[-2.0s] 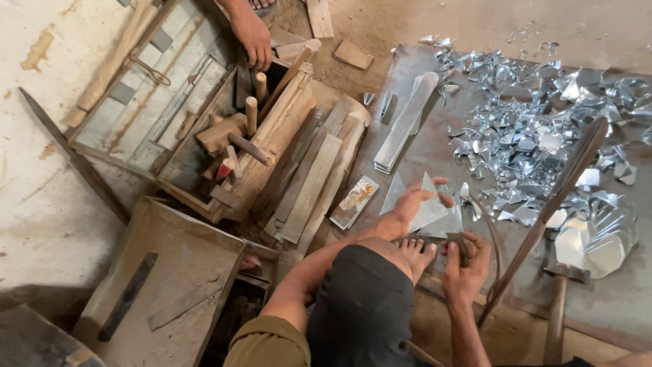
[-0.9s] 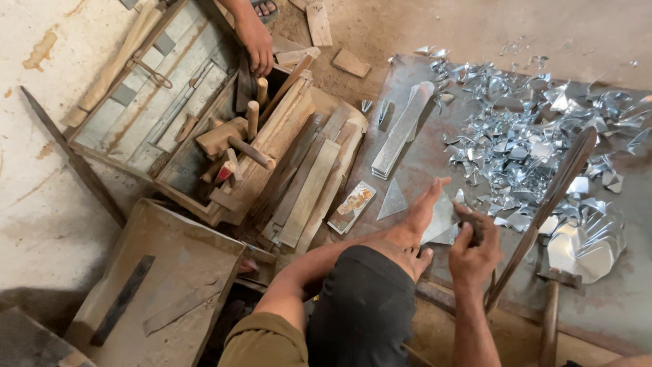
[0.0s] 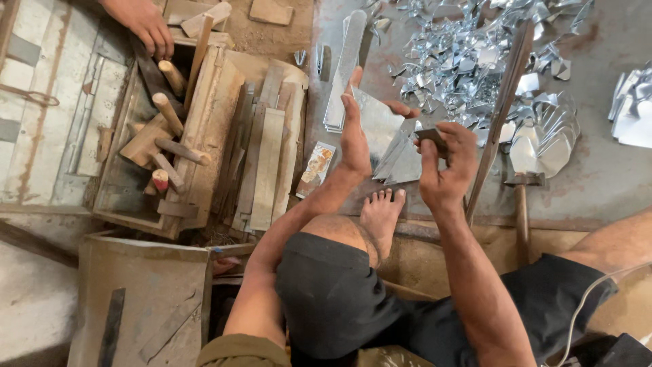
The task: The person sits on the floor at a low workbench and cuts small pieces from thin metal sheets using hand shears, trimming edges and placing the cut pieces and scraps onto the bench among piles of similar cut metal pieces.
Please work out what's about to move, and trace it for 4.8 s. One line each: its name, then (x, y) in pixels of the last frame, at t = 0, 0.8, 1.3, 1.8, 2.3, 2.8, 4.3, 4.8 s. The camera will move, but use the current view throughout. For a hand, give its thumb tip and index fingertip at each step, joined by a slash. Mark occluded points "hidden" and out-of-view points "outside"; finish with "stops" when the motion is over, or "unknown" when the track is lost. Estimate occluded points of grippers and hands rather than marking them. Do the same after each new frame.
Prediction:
small dark metal marking tool: (431, 138) (392, 180) (432, 201) (397, 193) (402, 211) (380, 233) (427, 222) (435, 221)
triangular metal sheet piece: (375, 122) (385, 135) (383, 201) (379, 210) (378, 220) (375, 216) (406, 163) (406, 163)
left hand: (342, 101)/(360, 71) (356, 109)/(363, 92) (381, 206)/(386, 193) (383, 195)/(391, 187) (384, 200)/(392, 195) (381, 198)/(388, 193) (356, 151)/(345, 135) (368, 151)/(342, 129)
right hand: (428, 146)/(434, 134) (396, 173)/(394, 167) (420, 198)/(428, 182) (397, 194)/(400, 181) (398, 208)/(396, 202) (391, 234)/(386, 228) (421, 224)/(431, 208) (430, 216)/(437, 200)

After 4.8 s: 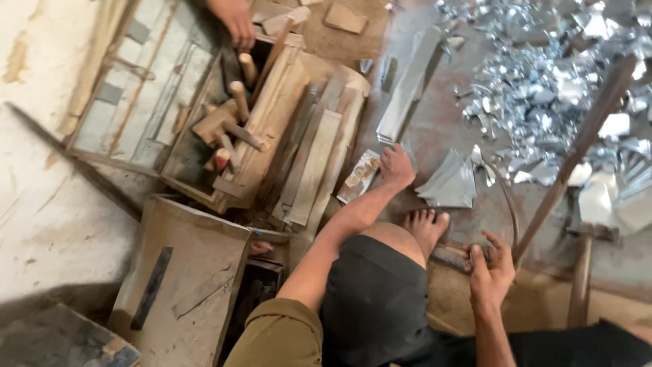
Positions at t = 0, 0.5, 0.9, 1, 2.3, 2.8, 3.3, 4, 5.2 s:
small dark metal marking tool: (479, 255) (480, 253) (474, 216) (477, 198) (471, 178) (473, 239) hidden hidden (478, 246)
triangular metal sheet piece: (406, 155) (417, 163) (442, 169) (452, 166) (446, 167) (432, 204) (412, 234) (413, 228) (472, 190)
triangular metal sheet piece: hidden hidden (402, 167) (402, 167) (402, 167) (402, 167) (402, 167) (402, 167) (424, 181)
left hand: (420, 169)/(396, 142) (425, 152)/(426, 137) (436, 138)/(457, 128) (437, 134)/(463, 123) (420, 131)/(442, 115) (451, 199)/(458, 188) (426, 217)/(433, 217) (425, 209)/(436, 210) (419, 173)/(427, 151)
right hand: (475, 248)/(485, 234) (473, 245)/(483, 230) (466, 214)/(480, 198) (472, 202)/(489, 188) (468, 191)/(470, 182) (468, 242)/(482, 230) (436, 237)/(435, 231) (422, 255)/(421, 246) (466, 239)/(480, 227)

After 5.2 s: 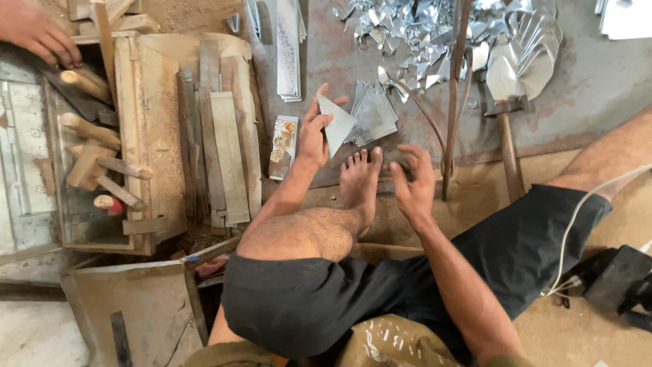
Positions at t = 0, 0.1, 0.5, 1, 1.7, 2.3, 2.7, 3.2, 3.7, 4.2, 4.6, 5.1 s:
small dark metal marking tool: (405, 168) (391, 156) (371, 160) (385, 131) (383, 160) (354, 198) (351, 208) (426, 187) (432, 183) (430, 180) (423, 177) (418, 172)
triangular metal sheet piece: (337, 123) (343, 127) (350, 123) (351, 127) (342, 127) (339, 190) (339, 189) (368, 122) hidden hidden hidden hidden
fanned stack of metal triangles: (373, 113) (373, 113) (373, 113) (373, 113) (373, 113) (373, 113) (373, 113) (373, 113) (376, 114) (357, 100) (347, 101) (341, 95)
left hand: (328, 118)/(328, 91) (334, 122)/(335, 85) (319, 101)/(328, 76) (313, 98)/(326, 72) (337, 103)/(342, 92) (349, 169)/(360, 155) (345, 169)/(357, 162) (357, 118)/(341, 92) (380, 146)/(395, 109) (354, 125)/(370, 100) (358, 130)/(368, 94) (359, 119)/(366, 86)
right hand: (393, 166)/(401, 149) (385, 159)/(391, 143) (371, 144)/(370, 136) (380, 139)/(379, 127) (377, 167)/(386, 146) (362, 188)/(356, 183) (359, 211)/(353, 204) (420, 185)/(427, 172) (426, 181)/(435, 169) (422, 178)/(431, 165) (416, 174)/(424, 160) (406, 171)/(413, 154)

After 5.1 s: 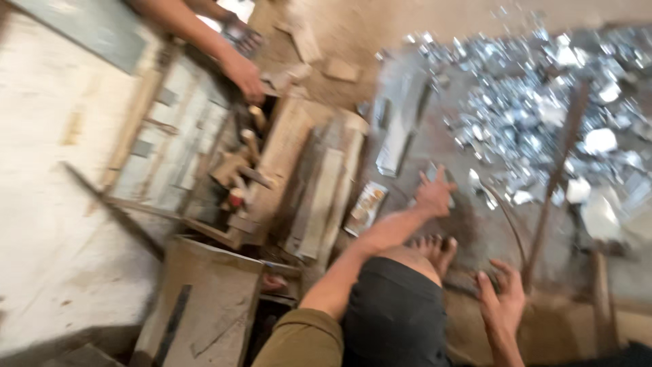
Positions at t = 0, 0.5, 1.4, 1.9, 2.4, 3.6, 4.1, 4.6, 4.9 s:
small dark metal marking tool: (493, 280) (451, 250) hidden hidden hidden hidden hidden hidden hidden
thin bunch of metal triangles: hidden hidden hidden hidden hidden hidden hidden (435, 195) (462, 234)
left hand: (446, 213)/(460, 187) (447, 266)/(444, 248) (360, 313)/(352, 299) (353, 283)/(347, 272) (436, 218)/(436, 180) (458, 217)/(430, 173) (442, 201)/(434, 177) (436, 172)/(447, 184) (465, 213)/(470, 222)
right hand: (481, 274)/(492, 262) (443, 261)/(471, 234) (509, 292)/(532, 230) (511, 251)/(566, 242) (519, 245)/(557, 238) (508, 241)/(544, 228) (509, 240)/(543, 228) (519, 245)/(565, 238) (456, 250)/(482, 227)

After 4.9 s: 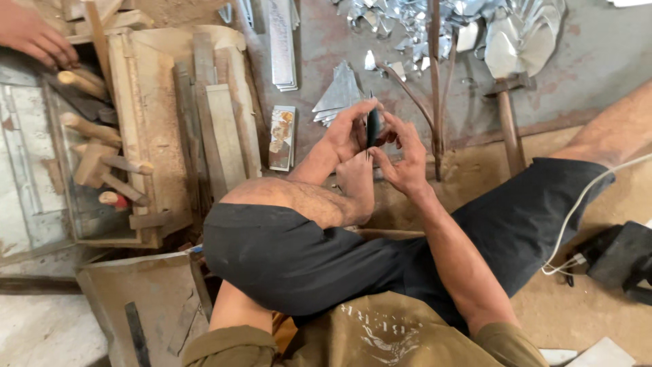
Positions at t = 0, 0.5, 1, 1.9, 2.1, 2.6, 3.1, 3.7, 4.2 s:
left hand: (371, 100)/(379, 108) (381, 115)/(392, 116) (377, 118)/(385, 112) (379, 124)/(386, 104) (379, 127)/(387, 106) (372, 125)/(383, 105) (375, 110)/(381, 99) (370, 106)/(367, 105) (370, 106)/(363, 105)
right hand: (371, 146)/(388, 112) (372, 157)/(380, 128) (372, 156)/(381, 128) (370, 156)/(381, 134) (370, 156)/(381, 136) (367, 155)/(378, 135) (372, 144)/(377, 122) (375, 136)/(373, 117) (372, 139)/(362, 124)

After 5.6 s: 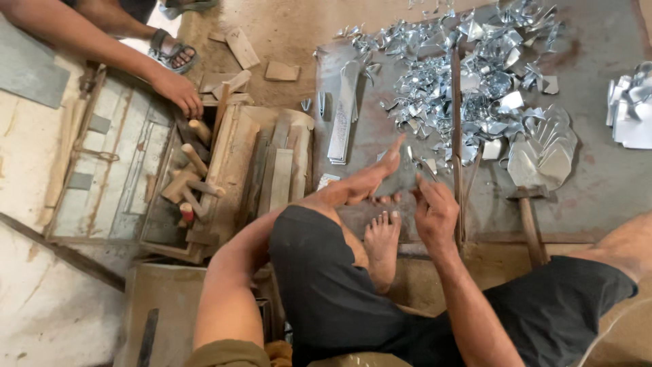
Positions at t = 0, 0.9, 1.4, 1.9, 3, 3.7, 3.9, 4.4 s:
thin bunch of metal triangles: (400, 175) (418, 121) (395, 132) (430, 156) (439, 172) (440, 176) (430, 196) (426, 192)
left hand: (399, 153)/(402, 135) (418, 113)/(422, 67) (396, 137)/(397, 88) (417, 190)/(420, 123) (401, 183)/(401, 167) (406, 200)/(401, 172) (378, 170)/(401, 151) (399, 177)/(419, 162)
right hand: (420, 188)/(417, 174) (432, 144)/(437, 130) (409, 156)/(412, 144) (444, 166)/(446, 174) (445, 183)/(444, 188) (445, 186)/(445, 189) (433, 200)/(448, 213) (431, 208)/(440, 214)

